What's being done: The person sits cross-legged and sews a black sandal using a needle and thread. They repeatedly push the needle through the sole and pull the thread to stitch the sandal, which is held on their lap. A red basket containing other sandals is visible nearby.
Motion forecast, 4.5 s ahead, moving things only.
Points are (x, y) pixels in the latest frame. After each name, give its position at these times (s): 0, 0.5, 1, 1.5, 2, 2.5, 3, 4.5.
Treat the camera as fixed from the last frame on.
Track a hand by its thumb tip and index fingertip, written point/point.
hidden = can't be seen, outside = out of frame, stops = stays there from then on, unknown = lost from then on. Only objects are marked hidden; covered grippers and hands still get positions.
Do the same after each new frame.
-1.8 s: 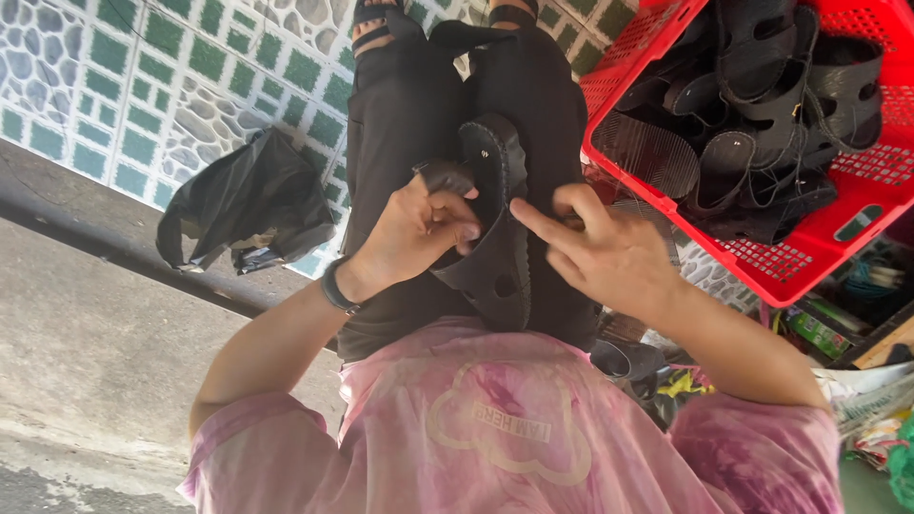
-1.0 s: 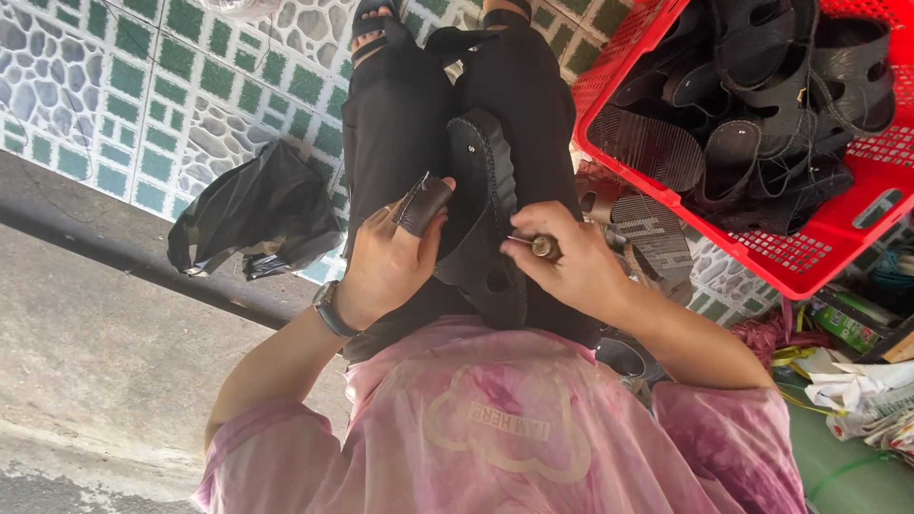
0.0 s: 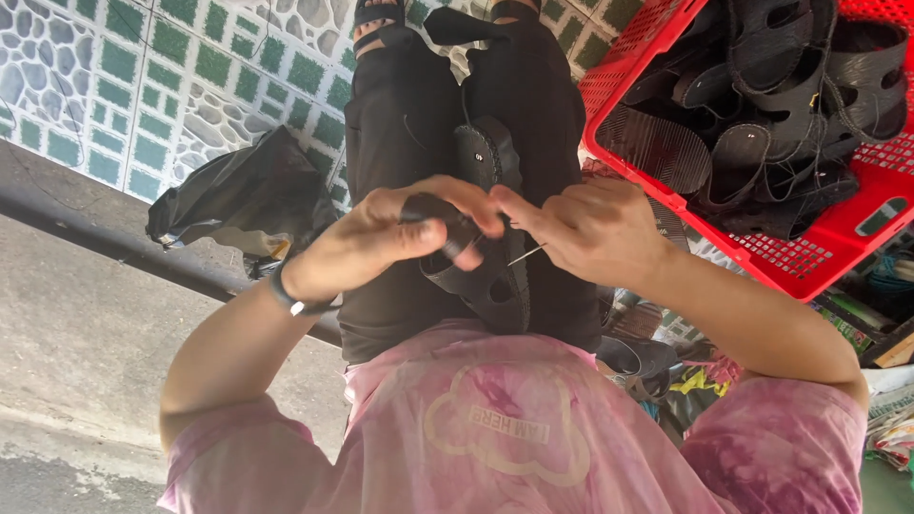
black sandal: (488, 240) (491, 231) (500, 231) (520, 220) (520, 219) (552, 222) (520, 226) (487, 234)
stitching awl needle: (540, 248) (556, 210) (526, 204) (562, 221) (584, 224) (607, 228) (633, 232) (563, 253)
thin sewing thread: (411, 136) (381, 164) (390, 174) (374, 226) (373, 224) (390, 221) (374, 228) hidden
left hand: (446, 229)/(480, 264) (465, 222)/(454, 187) (511, 240)/(499, 176) (504, 210)/(500, 207) (537, 239)/(565, 175) (568, 238)/(576, 141) (523, 235)/(533, 182) (483, 237)/(478, 221)
right hand: (537, 210)/(494, 184) (556, 213)/(511, 204) (542, 217)/(521, 208) (555, 228)/(558, 204) (674, 212)/(636, 192) (625, 263)/(621, 226) (598, 235)/(603, 203) (553, 237)/(544, 234)

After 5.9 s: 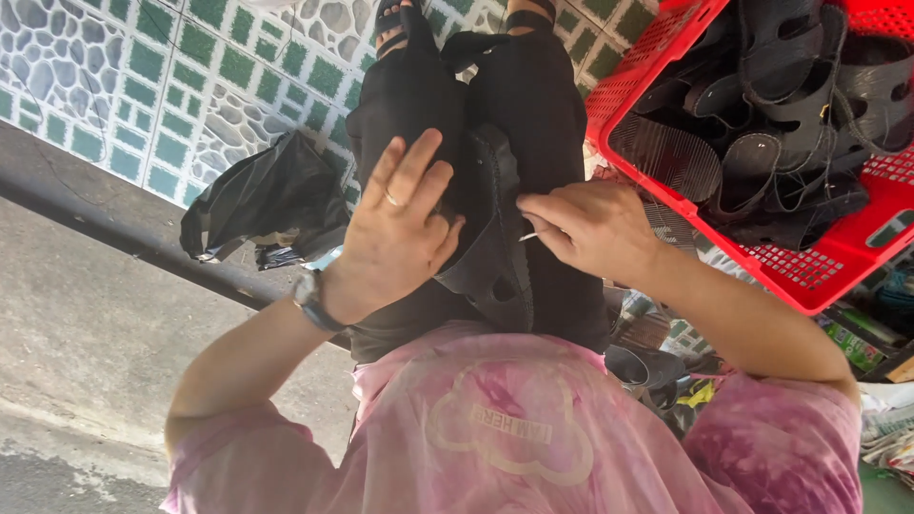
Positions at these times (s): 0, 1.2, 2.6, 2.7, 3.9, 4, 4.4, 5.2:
stitching awl needle: (537, 234) (513, 209) (548, 246) (547, 243) (530, 224) (533, 206) (556, 202) (543, 203)
thin sewing thread: hidden (388, 168) hidden hidden (452, 186) (423, 167) (446, 183) (484, 209)
left hand: (465, 216)/(430, 228) (500, 223)/(486, 170) (454, 209)/(459, 199) (452, 212)/(454, 204) (387, 112)/(426, 172) (361, 109)/(335, 103) (494, 216)/(492, 175) (481, 221)/(477, 209)
right hand: (534, 203)/(528, 206) (536, 210)/(516, 201) (534, 231)/(528, 212) (536, 235)/(536, 227) (531, 191)/(490, 176) (535, 207)/(501, 180) (568, 202)/(520, 190) (531, 214)/(513, 199)

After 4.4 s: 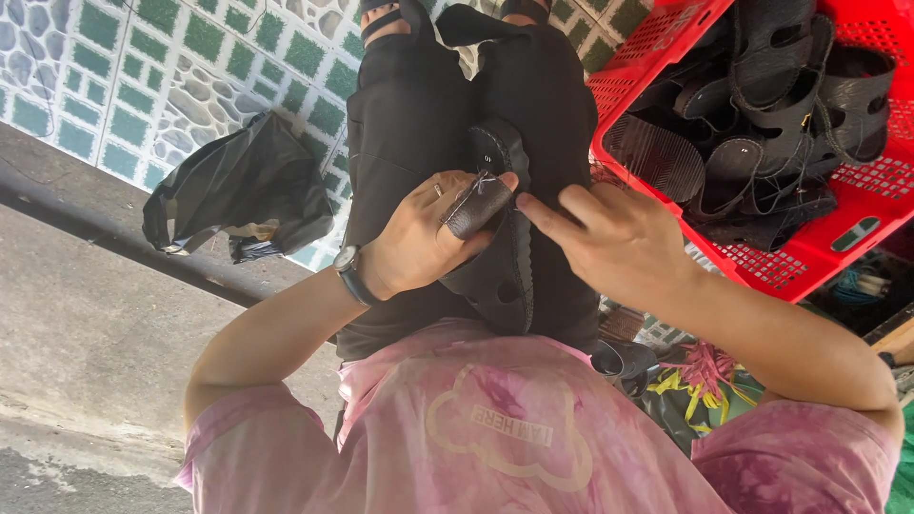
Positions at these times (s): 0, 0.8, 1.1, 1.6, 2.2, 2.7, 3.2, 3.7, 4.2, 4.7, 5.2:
stitching awl needle: (557, 211) (544, 213) (623, 204) (598, 234) (545, 241) (796, 152) (532, 232) (538, 212) (546, 202) (532, 194) (521, 204)
thin sewing thread: (443, 186) (480, 213) (557, 201) hidden hidden (430, 189) (440, 180) (438, 158) (413, 153) (382, 146) (390, 173)
left hand: (495, 226)/(496, 185) (478, 228)/(475, 216) (462, 222)/(496, 200) (442, 217)/(456, 230) (438, 208)/(444, 220) (192, 186)/(210, 201) (380, 97)/(392, 129) (268, 126)/(236, 116) (496, 215)/(488, 170) (503, 219)/(483, 188) (468, 216)/(488, 202)
right hand: (568, 212)/(521, 198) (531, 223)/(514, 207) (655, 220)/(595, 202) (551, 250)/(560, 223) (555, 215)/(543, 218) (773, 118)/(791, 91) (562, 181)/(491, 180) (552, 215)/(537, 203) (563, 201)/(512, 188) (570, 207)/(522, 190) (523, 213)/(519, 194)

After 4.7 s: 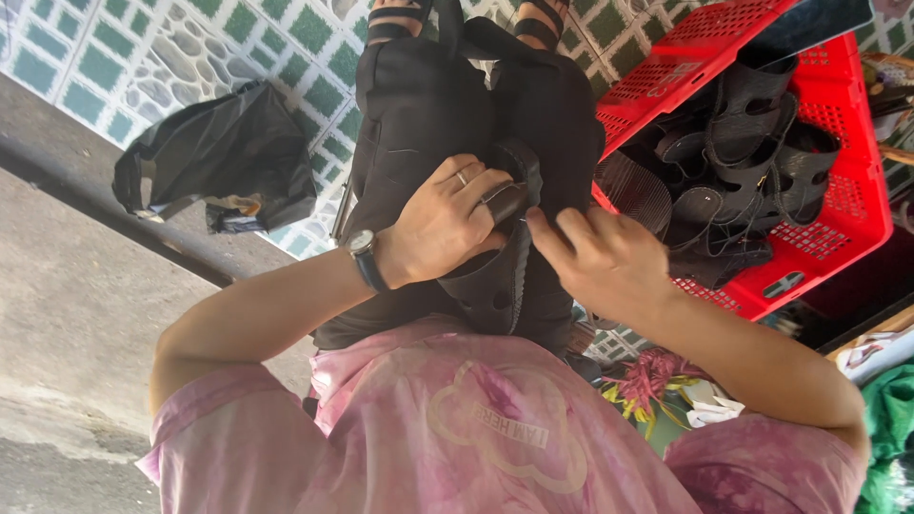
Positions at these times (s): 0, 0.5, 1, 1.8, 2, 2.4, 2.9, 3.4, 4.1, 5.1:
black sandal: (500, 240) (497, 247) (499, 260) (496, 227) (496, 230) (499, 230) (488, 236) (496, 231) (506, 234) (531, 227)
stitching awl needle: (540, 221) (528, 229) (526, 234) (522, 245) (529, 241) (542, 234) (563, 220) (571, 213) (526, 211) hidden
thin sewing thread: (403, 151) (410, 180) (418, 212) (484, 235) (426, 161) (425, 170) (424, 178) (424, 185) (413, 168) (419, 174)
left hand: (507, 239)/(494, 208) (486, 236)/(505, 226) (511, 253)/(520, 228) (487, 233)/(469, 226) (379, 131)/(348, 124) (480, 220)/(449, 221) (511, 192)/(495, 188) (266, 113)/(189, 80) (502, 224)/(495, 216) (547, 305)/(530, 295)
right hand: (572, 239)/(532, 216) (528, 237)/(527, 219) (645, 278)/(589, 241) (499, 241)/(496, 235) (754, 201)/(774, 222) (538, 230)/(535, 203) (532, 207)/(518, 187) (565, 216)/(529, 199) (541, 217)/(536, 201) (660, 250)/(636, 214)

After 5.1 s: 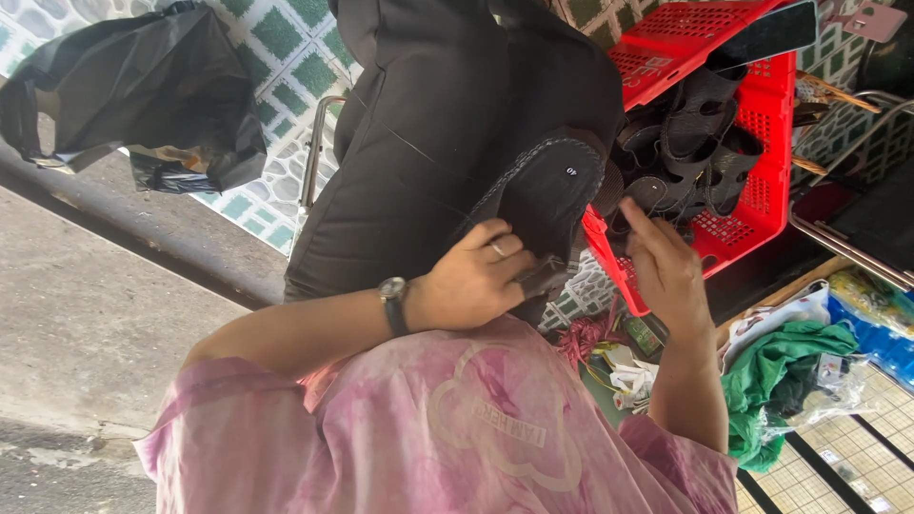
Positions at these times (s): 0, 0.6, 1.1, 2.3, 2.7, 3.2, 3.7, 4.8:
black sandal: (531, 214) (534, 214) (534, 221) (481, 208) (484, 215) (463, 223) (471, 222) (475, 217)
stitching awl needle: hidden (595, 271) (621, 257) hidden hidden (512, 265) (497, 279) (568, 204)
left hand: (547, 293)/(527, 281) (546, 274)/(531, 291) (556, 286)/(529, 276) (496, 173)/(467, 165) (435, 61)/(415, 64) (163, 90)/(85, 41) (486, 219)/(476, 117) (502, 230)/(508, 131)
right hand: (640, 241)/(624, 206) (600, 285)/(597, 270) (620, 254)/(618, 245) (726, 326)/(762, 328) (730, 276)/(735, 275) (479, 264)/(489, 264) (469, 286)/(469, 273) (556, 211)/(516, 184)

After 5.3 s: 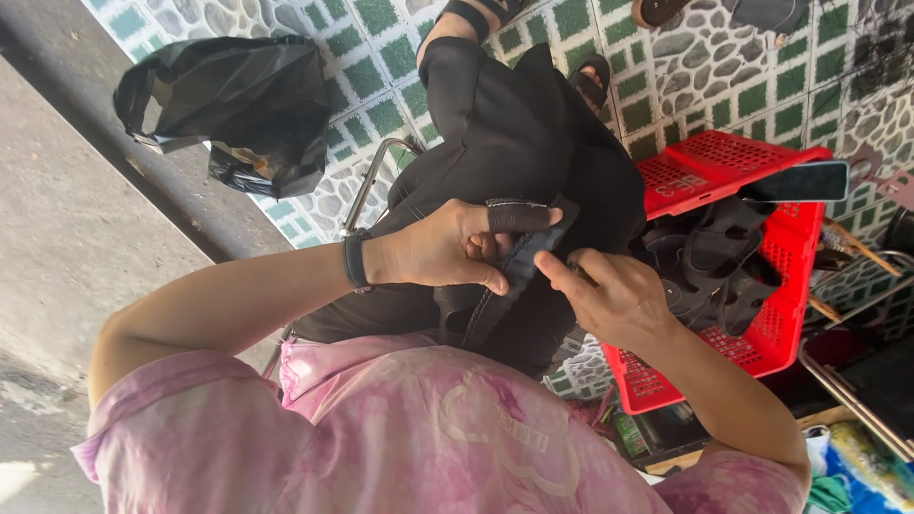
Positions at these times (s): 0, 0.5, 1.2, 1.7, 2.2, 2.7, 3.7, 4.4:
black sandal: (507, 271) (507, 274) (530, 281) (530, 284) (506, 290) (478, 290) (492, 287) (492, 295)
stitching awl needle: (571, 264) (571, 269) (570, 277) hidden hidden hidden (606, 291) (593, 315)
left hand: (508, 291)/(536, 236) (510, 289)/(538, 229) (495, 323)/(506, 316) (519, 268)/(510, 235) (552, 280)/(585, 170) (530, 277)/(555, 197) (419, 170)/(415, 156) (518, 285)/(544, 198)
right hand: (559, 281)/(543, 255) (535, 273)/(527, 246) (553, 281)/(568, 261) (559, 279)/(570, 259) (557, 250)/(568, 224) (546, 271)/(537, 233) (594, 306)/(601, 270) (576, 326)/(594, 294)

